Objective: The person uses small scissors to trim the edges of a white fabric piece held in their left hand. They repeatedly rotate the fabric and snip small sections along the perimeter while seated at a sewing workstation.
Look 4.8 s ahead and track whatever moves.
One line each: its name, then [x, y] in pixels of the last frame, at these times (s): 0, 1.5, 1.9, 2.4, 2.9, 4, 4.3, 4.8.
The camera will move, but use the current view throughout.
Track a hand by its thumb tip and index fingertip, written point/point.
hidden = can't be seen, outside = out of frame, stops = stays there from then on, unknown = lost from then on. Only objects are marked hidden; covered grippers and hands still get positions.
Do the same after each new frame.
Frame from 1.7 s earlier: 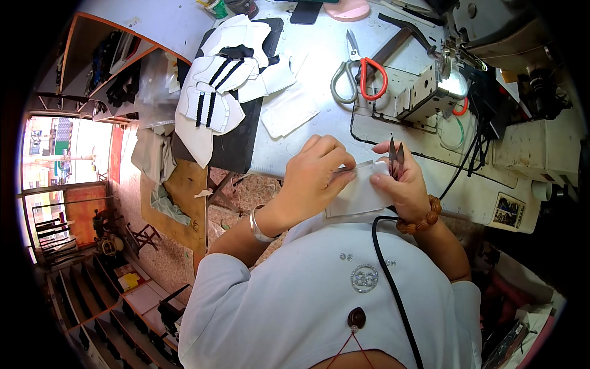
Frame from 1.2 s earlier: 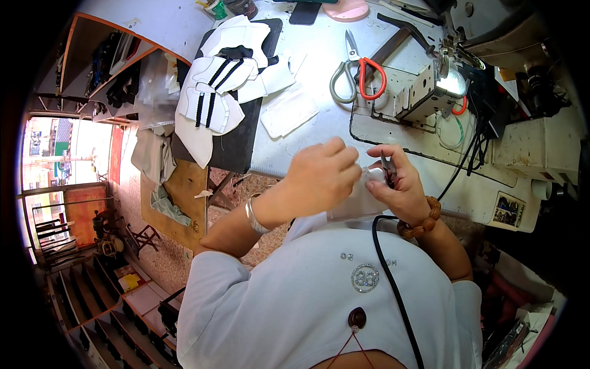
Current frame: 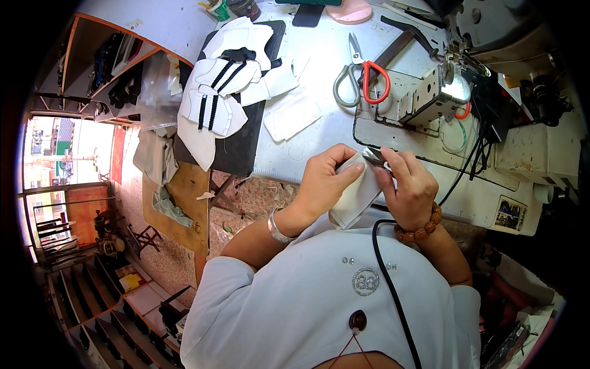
white fabric piece: [356, 193] [366, 184] [362, 181] [345, 160] [341, 163] [345, 149] stops
small pink-handled thread snips: [378, 159] [391, 156] [400, 152] [390, 151] [395, 149] [402, 155] stops
left hand: [362, 165]/[362, 163] [357, 150]/[355, 149] [330, 136]/[330, 134] [335, 147]/[337, 144] [323, 165]/[318, 143] [330, 151]/[333, 133] [326, 152]/[338, 129] [322, 151]/[329, 123]
right hand: [381, 170]/[385, 149] [376, 168]/[375, 159] [386, 163]/[383, 153] [379, 157]/[384, 146] [397, 159]/[399, 141] [354, 164]/[356, 161] [344, 171]/[344, 166] [342, 179]/[341, 173]

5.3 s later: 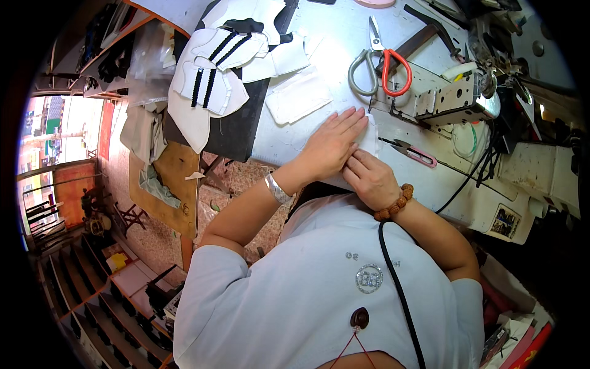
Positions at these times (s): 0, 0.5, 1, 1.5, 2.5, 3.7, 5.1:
white fabric piece: [365, 140] [358, 149] [360, 148] [362, 146] [367, 174] [361, 152] [355, 153]
small pink-handled thread snips: [410, 152] [410, 152] [410, 152] [410, 152] [410, 152] [410, 152] [362, 152]
left hand: [353, 144]/[366, 118] [364, 165]/[364, 118] [363, 176]/[362, 116] [362, 162]/[362, 116] [348, 166]/[354, 150] [335, 149]/[336, 136] [326, 169]/[327, 168]
right hand: [351, 176]/[346, 166] [371, 151]/[366, 130] [375, 177]/[370, 156] [385, 179]/[379, 165] [383, 163]/[377, 152] [385, 173]/[384, 162] [370, 166]/[368, 149]

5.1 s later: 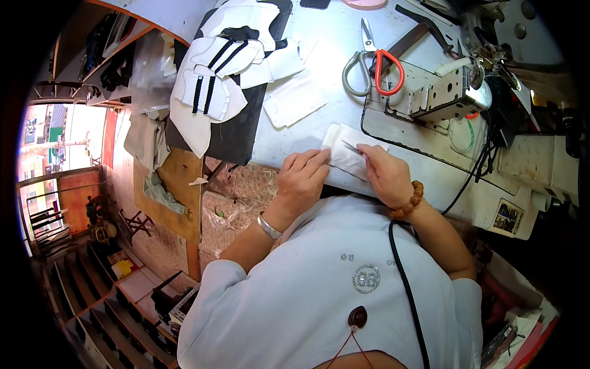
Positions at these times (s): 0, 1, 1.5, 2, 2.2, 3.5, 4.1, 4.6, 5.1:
white fabric piece: [351, 152] [349, 144] [348, 144] [348, 144] [347, 143] [358, 161] [354, 158] [354, 158] [350, 171]
small pink-handled thread snips: [358, 151] [338, 162] [335, 160] [335, 161] [335, 161] [400, 154] [348, 178] [346, 178] [358, 153]
left hand: [324, 169]/[324, 168] [325, 174]/[323, 173] [318, 163]/[319, 169] [316, 164]/[318, 167] [310, 165]/[313, 169] [327, 157]/[326, 139] [329, 151]/[326, 149] [301, 120]/[298, 112] [335, 164]/[329, 148]
right hand: [367, 165]/[363, 148] [349, 167]/[352, 159] [351, 167]/[349, 159] [353, 167]/[349, 159] [353, 166]/[349, 158] [400, 160]/[398, 150] [354, 181]/[352, 171] [352, 181]/[352, 173] [358, 160]/[361, 145]

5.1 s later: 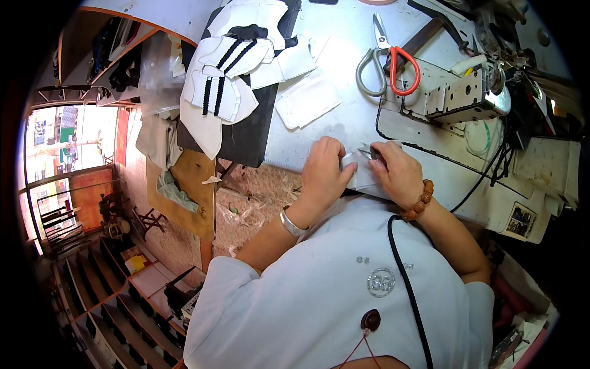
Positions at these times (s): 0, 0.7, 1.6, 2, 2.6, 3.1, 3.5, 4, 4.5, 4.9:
white fabric piece: [364, 173] [359, 167] [361, 163] [357, 165] stops
small pink-handled thread snips: [372, 155] [365, 155] [374, 135] [363, 152] [365, 149] stops
left hand: [349, 166]/[342, 149] [354, 159]/[350, 145] [355, 155]/[350, 145] [352, 153]/[348, 144] stops
right hand: [373, 162]/[375, 147] [367, 166]/[369, 151] [372, 149]/[372, 136] [367, 161]/[367, 144] stops

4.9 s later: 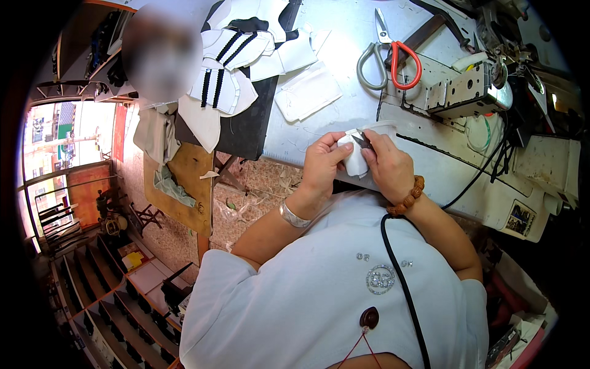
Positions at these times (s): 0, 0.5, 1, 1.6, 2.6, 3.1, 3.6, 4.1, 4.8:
white fabric piece: [356, 155] [356, 153] [361, 160] [360, 164] [365, 166] [362, 167] [368, 174] [374, 169] [368, 172]
small pink-handled thread snips: [363, 140] [360, 139] [371, 143] [368, 152] [384, 135] [369, 152] [380, 162] [407, 128] [393, 147]
left hand: [351, 144]/[351, 136] [350, 143]/[352, 135] [352, 151]/[356, 145] [349, 151]/[356, 146] [353, 155]/[360, 152] [350, 153]/[357, 149] [360, 162]/[366, 153] stops
right hand: [364, 152]/[367, 133] [364, 149]/[365, 133] [372, 151]/[373, 134] [372, 162]/[373, 141] [379, 150]/[375, 138] [375, 162]/[374, 140] [373, 167]/[375, 149] [404, 130]/[406, 123] [375, 153]/[376, 150]

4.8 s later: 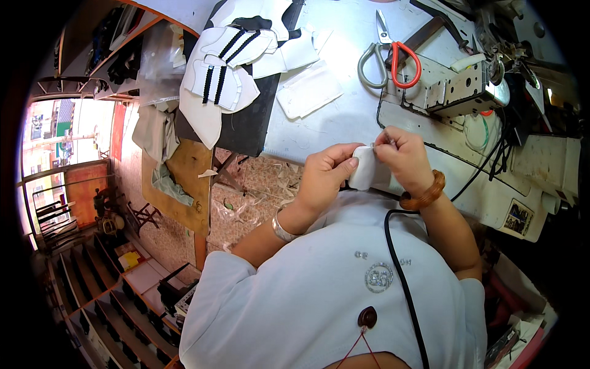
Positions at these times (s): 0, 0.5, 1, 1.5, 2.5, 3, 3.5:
white fabric piece: [367, 168] [358, 156] [355, 155] [358, 159] [352, 158] stops
small pink-handled thread snips: [392, 143] [399, 138] [379, 141] [364, 140] [355, 134] stops
left hand: [356, 159]/[363, 149] [322, 137]/[323, 126] [333, 134]/[333, 129] [347, 131]/[348, 131] [345, 128]/[342, 127] stops
right hand: [374, 149]/[375, 146] [385, 138]/[385, 131] [373, 150]/[378, 137] [367, 150]/[373, 145] [360, 144]/[365, 140] stops

